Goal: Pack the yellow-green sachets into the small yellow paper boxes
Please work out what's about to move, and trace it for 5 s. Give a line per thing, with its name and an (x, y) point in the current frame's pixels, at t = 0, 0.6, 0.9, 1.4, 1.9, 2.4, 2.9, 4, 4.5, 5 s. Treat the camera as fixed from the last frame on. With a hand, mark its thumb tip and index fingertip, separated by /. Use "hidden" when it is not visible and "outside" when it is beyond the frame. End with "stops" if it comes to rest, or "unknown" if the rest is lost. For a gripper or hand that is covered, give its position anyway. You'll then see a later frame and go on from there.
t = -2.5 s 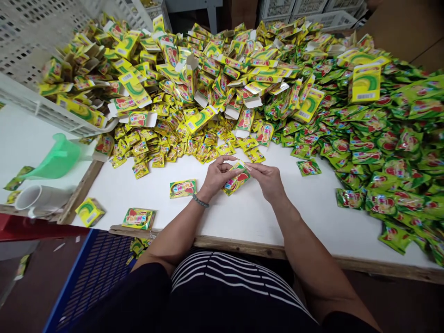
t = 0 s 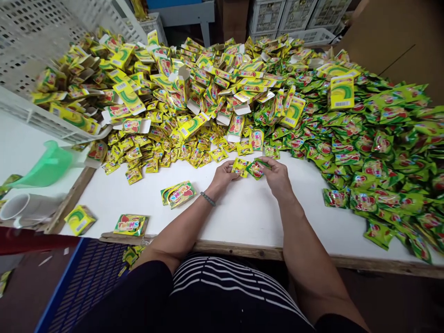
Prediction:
small yellow paper box: (257, 141) (257, 141) (257, 141) (258, 138) (237, 161) (238, 166) (239, 180) (233, 178) (229, 175) (227, 181)
green sachet: (256, 169) (253, 173) (259, 167) (279, 159) (279, 161) (274, 162) (256, 169) hidden hidden hidden
yellow sachet: (240, 167) (246, 170) (250, 165) hidden hidden hidden hidden hidden hidden hidden
left hand: (244, 175)/(238, 163) (251, 175)/(242, 168) (253, 170)/(246, 161) (251, 143)/(262, 138) (232, 164)/(239, 151) (237, 172)/(233, 164) (247, 184)/(241, 175) (241, 173)/(239, 168) (237, 171)/(235, 162) (234, 169)/(225, 161)
right hand: (257, 164)/(256, 160) (252, 166)/(253, 164) (253, 163)/(253, 163) (272, 155)/(276, 156) (270, 156)/(274, 155) (267, 157)/(269, 152) (249, 169)/(251, 162) (244, 167)/(244, 157) (238, 168)/(239, 166) (235, 170)/(236, 170)

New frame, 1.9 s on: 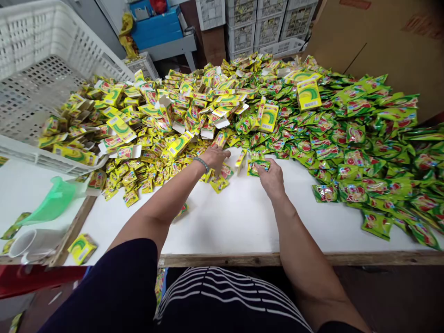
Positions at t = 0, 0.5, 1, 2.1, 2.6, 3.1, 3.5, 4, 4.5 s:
small yellow paper box: (225, 171) (222, 178) (222, 190) (216, 190) (210, 188) (208, 194) (209, 193) (199, 194) (180, 207)
green sachet: (258, 167) (250, 169) (238, 178) hidden hidden hidden hidden hidden hidden
green sachet: hidden hidden (253, 160) (253, 160) (253, 160) (253, 160) (253, 160) (253, 160) (246, 179)
left hand: (222, 175)/(227, 161) (224, 183)/(220, 175) (233, 194)/(229, 184) (226, 183)/(226, 178) (221, 182)/(220, 174) (219, 181)/(211, 174) (218, 181)/(215, 175) (215, 180)/(212, 176) (182, 201)/(180, 197)
right hand: (254, 163)/(259, 161) (248, 165)/(252, 159) (235, 178)/(238, 171) (229, 177)/(229, 168) (224, 179)/(226, 177) (220, 182)/(223, 181) (224, 182)/(222, 181) (228, 174)/(227, 166) (248, 177)/(245, 175)

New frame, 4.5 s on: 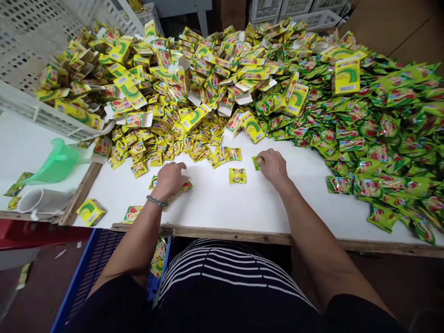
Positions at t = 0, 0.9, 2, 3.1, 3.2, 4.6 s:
small yellow paper box: (197, 179) (160, 198) stops
small yellow paper box: (253, 128) (253, 128) (253, 125) (243, 171) (242, 170) (239, 171)
green sachet: (258, 162) (250, 160) (292, 143) (260, 154) (258, 153) hidden
yellow sachet: (237, 176) (246, 165) (287, 141) (257, 159) (255, 158) hidden
left hand: (191, 176)/(189, 173) (248, 163)/(243, 159) (257, 124)/(248, 122) (252, 172)/(248, 164) (251, 171)/(248, 164) (249, 169)/(243, 161)
right hand: (260, 161)/(256, 159) (246, 159)/(248, 160) (287, 140)/(290, 138) (255, 155)/(255, 151) (253, 153)/(259, 149) (246, 159)/(244, 158)

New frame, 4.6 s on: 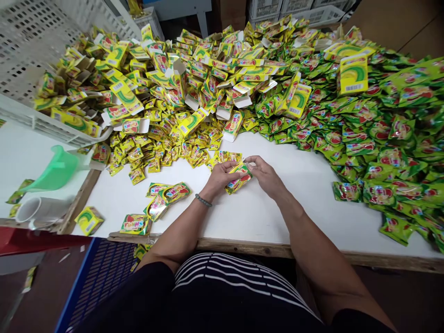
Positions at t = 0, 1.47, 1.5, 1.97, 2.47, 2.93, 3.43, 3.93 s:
small yellow paper box: (176, 192) (176, 192) (176, 192) (176, 192) (179, 203) (178, 206) (135, 211) hidden
small yellow paper box: (238, 179) (238, 180) (237, 180) (239, 181) (172, 190) (166, 184) (135, 193) hidden
left hand: (248, 176)/(243, 167) (245, 170)/(240, 160) (245, 170)/(239, 160) (246, 168)/(239, 163) (179, 206)/(174, 188) (181, 218)/(177, 189) (139, 223)/(143, 202) (86, 271)/(81, 270)
right hand: (246, 166)/(243, 164) (247, 171)/(244, 166) (247, 171)/(244, 166) (245, 170)/(244, 162) (250, 169)/(248, 163) (247, 174)/(247, 168) (246, 179)/(245, 174) (245, 181)/(244, 177)

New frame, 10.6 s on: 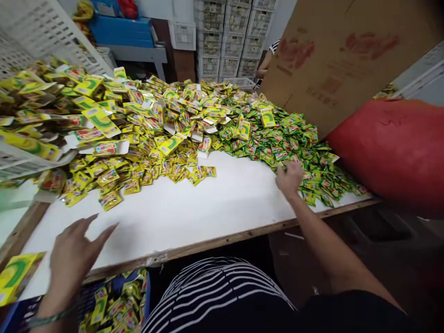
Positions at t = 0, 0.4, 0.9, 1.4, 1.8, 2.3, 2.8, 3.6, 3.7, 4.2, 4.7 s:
small yellow paper box: hidden hidden hidden hidden (167, 178) (167, 178) (167, 178) (166, 176) (169, 177) (198, 204) (203, 210)
green sachet: hidden hidden hidden hidden (222, 179) (218, 188) (209, 193) (214, 194) (213, 194) (206, 184) (209, 193)
yellow sachet: hidden hidden hidden hidden (198, 183) (203, 193) (203, 198) (208, 196) (207, 196) (202, 190) hidden
left hand: (119, 231)/(120, 209) (171, 176)/(159, 163) (190, 136)/(178, 114) (186, 161)/(190, 147) (199, 189)/(196, 188) (204, 192)/(199, 190) (204, 190)/(202, 195) (179, 187)/(169, 168) (172, 187)/(167, 171) (203, 203)/(197, 200) (206, 207)/(204, 205)
right hand: (278, 168)/(279, 164) (248, 179)/(253, 175) (222, 116)/(226, 115) (216, 158)/(217, 160) (219, 181)/(222, 178) (219, 184)/(215, 183) (207, 192)/(209, 191) (209, 191)/(213, 192) (209, 192)/(211, 191) (202, 184)/(204, 182) (204, 192)/(206, 194)

